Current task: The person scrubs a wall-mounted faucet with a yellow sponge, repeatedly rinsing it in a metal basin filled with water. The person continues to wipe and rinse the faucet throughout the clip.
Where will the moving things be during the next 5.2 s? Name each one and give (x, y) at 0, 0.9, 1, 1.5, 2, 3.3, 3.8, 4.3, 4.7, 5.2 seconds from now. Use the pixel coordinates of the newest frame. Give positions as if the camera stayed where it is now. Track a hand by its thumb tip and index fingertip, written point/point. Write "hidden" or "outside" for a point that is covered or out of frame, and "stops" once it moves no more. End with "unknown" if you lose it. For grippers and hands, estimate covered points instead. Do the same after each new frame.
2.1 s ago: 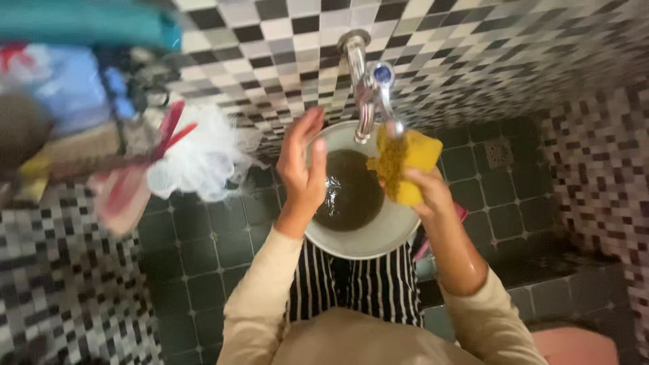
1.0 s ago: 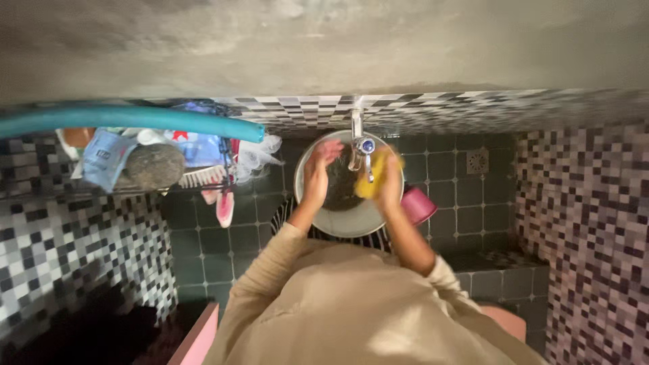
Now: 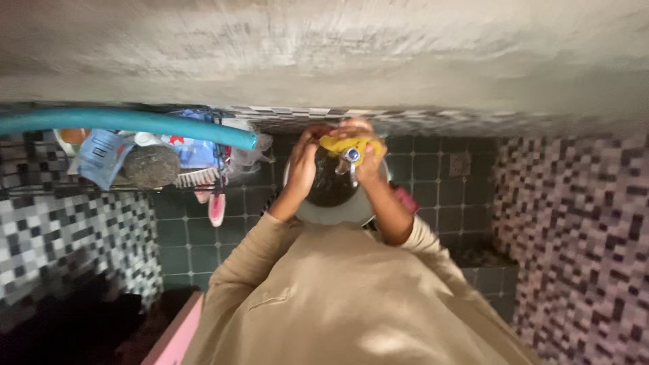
yellow sponge: (352, 144) (344, 164) (352, 177) (351, 141) (343, 150) (371, 165) (338, 179) (349, 143) (350, 145) (360, 173)
left hand: (313, 141)/(327, 130) (302, 137)/(318, 134) (302, 138)/(317, 133) (305, 138)/(320, 134) (302, 140)/(307, 133) (314, 144)/(325, 138) (316, 149)/(318, 138) (335, 239)/(359, 228) outside (361, 284)/(374, 278)
right hand: (368, 145)/(342, 134) (324, 206)/(340, 197) (345, 225)/(356, 219) (370, 156)/(357, 138) (380, 121)/(337, 125) (395, 142)/(376, 154) (345, 148)/(341, 153) (363, 148)/(365, 141) (362, 155)/(353, 141) (364, 171)/(364, 153)

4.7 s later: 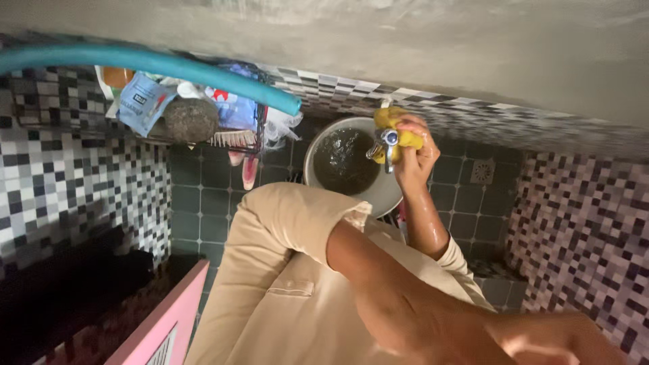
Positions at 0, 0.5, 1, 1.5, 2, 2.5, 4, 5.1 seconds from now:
yellow sponge: (396, 132) (398, 164) (397, 130) (400, 137) (392, 125) (368, 135) (384, 107) (365, 142)
left hand: outside (412, 274)/(423, 270) (380, 142)/(379, 113) (388, 158)/(385, 121) (351, 132)/(370, 125) (358, 124)/(387, 129) (390, 121)/(402, 121) (365, 151)/(367, 158)
right hand: (406, 144)/(399, 128) (402, 162)/(405, 144) (401, 147)/(400, 135) (399, 146)/(402, 129) (407, 133)/(402, 122) (405, 137)/(403, 124) (381, 157)/(384, 135) (386, 186)/(385, 151)

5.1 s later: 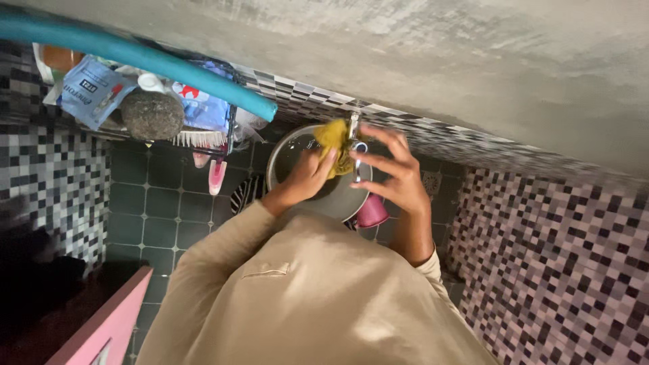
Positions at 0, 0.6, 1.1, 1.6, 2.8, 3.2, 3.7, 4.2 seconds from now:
yellow sponge: (334, 144) (322, 151) (321, 162) (347, 158) (360, 137) (377, 145) (379, 141) (378, 152)
left hand: (333, 153)/(335, 160) (315, 129)/(332, 136) (320, 141)/(328, 142) (331, 149)/(330, 140) (326, 130)/(340, 128) (320, 118)/(337, 121) (314, 120)/(330, 121) (314, 121)/(330, 124)
right hand: (353, 188)/(354, 153) (321, 162)/(325, 142) (321, 170)/(331, 146) (341, 169)/(358, 145) (356, 161)/(361, 145) (380, 162)/(386, 143) (379, 152)/(375, 139) (377, 147)/(371, 149)

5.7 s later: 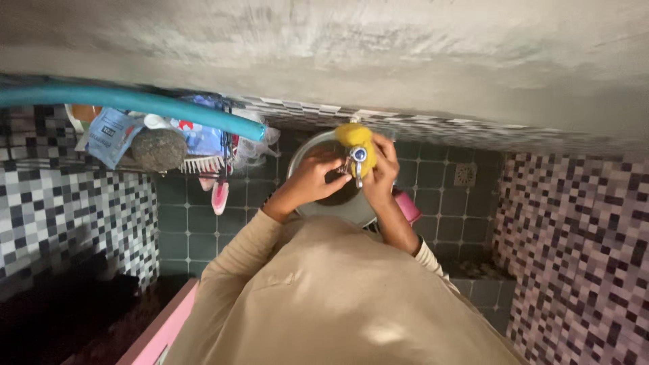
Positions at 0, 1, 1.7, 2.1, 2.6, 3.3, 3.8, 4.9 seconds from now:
yellow sponge: (357, 142) (390, 152) (357, 123) (356, 125) (369, 136) (383, 136) (391, 146) (342, 129)
left hand: (348, 175)/(345, 166) (323, 144)/(327, 144) (330, 146)/(334, 146) (329, 151)/(333, 148) (324, 149)/(329, 146) (324, 146)/(328, 142) (343, 132)/(358, 154) (354, 161)/(351, 168)
right hand: (363, 155)/(364, 141) (379, 168)/(386, 146) (370, 128)/(366, 110) (369, 129)/(366, 113) (373, 138)/(365, 134) (383, 136)/(374, 132) (402, 151)/(397, 132) (368, 138)/(355, 125)

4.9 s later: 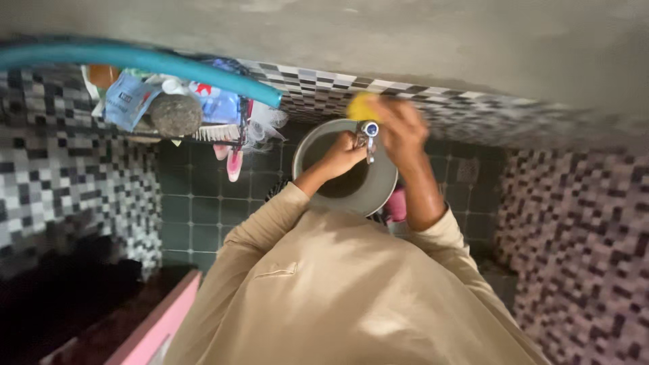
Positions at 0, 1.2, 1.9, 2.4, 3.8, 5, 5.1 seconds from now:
yellow sponge: (365, 107) (381, 147) (390, 110) (384, 105) (384, 155) (408, 168) (410, 169)
chrome faucet lever with blue cap: (370, 143) (370, 143) (370, 143) (370, 143) (389, 142) stops
left hand: (370, 147)/(367, 153) (354, 146)/(363, 111) (351, 139)/(370, 112) (365, 121)/(355, 105) (360, 142)/(371, 139) (360, 125)/(365, 121) (372, 116)/(381, 109)
right hand: (390, 119)/(379, 103) (378, 146)/(383, 132) (394, 121)/(397, 105) (391, 117)/(391, 97) (386, 149)/(395, 145) (394, 162)/(398, 144) (396, 164)/(400, 147)

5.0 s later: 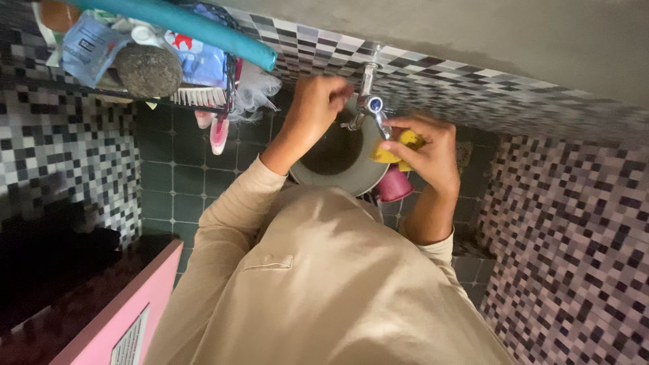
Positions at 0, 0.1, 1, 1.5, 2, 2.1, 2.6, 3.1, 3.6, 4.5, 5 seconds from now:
yellow sponge: (398, 149) (400, 150) (391, 92) (406, 114) (375, 84) (375, 76) (383, 123) (381, 101) (374, 120) (361, 140) (349, 136)
chrome faucet lever with blue cap: (380, 118) (382, 118) (384, 116) (375, 132) (387, 119) stops
left hand: (345, 97)/(351, 92) (359, 86)/(370, 78) (358, 110)/(366, 94) (393, 139)/(378, 136) (360, 122)/(362, 98) (349, 112)/(355, 93) (352, 95)/(368, 78) (347, 98)/(361, 85) (334, 98)/(349, 99) (346, 104)/(346, 69) (352, 106)/(355, 77)
right hand: (382, 142)/(387, 121) (385, 144)/(390, 124) (403, 110)/(412, 94) (416, 117)/(419, 104) (389, 95)/(390, 82) (390, 98)/(389, 85) (383, 128)/(388, 120) (387, 111)/(387, 92) (383, 135)/(373, 115) (372, 136)/(374, 118) (355, 120)/(351, 111)

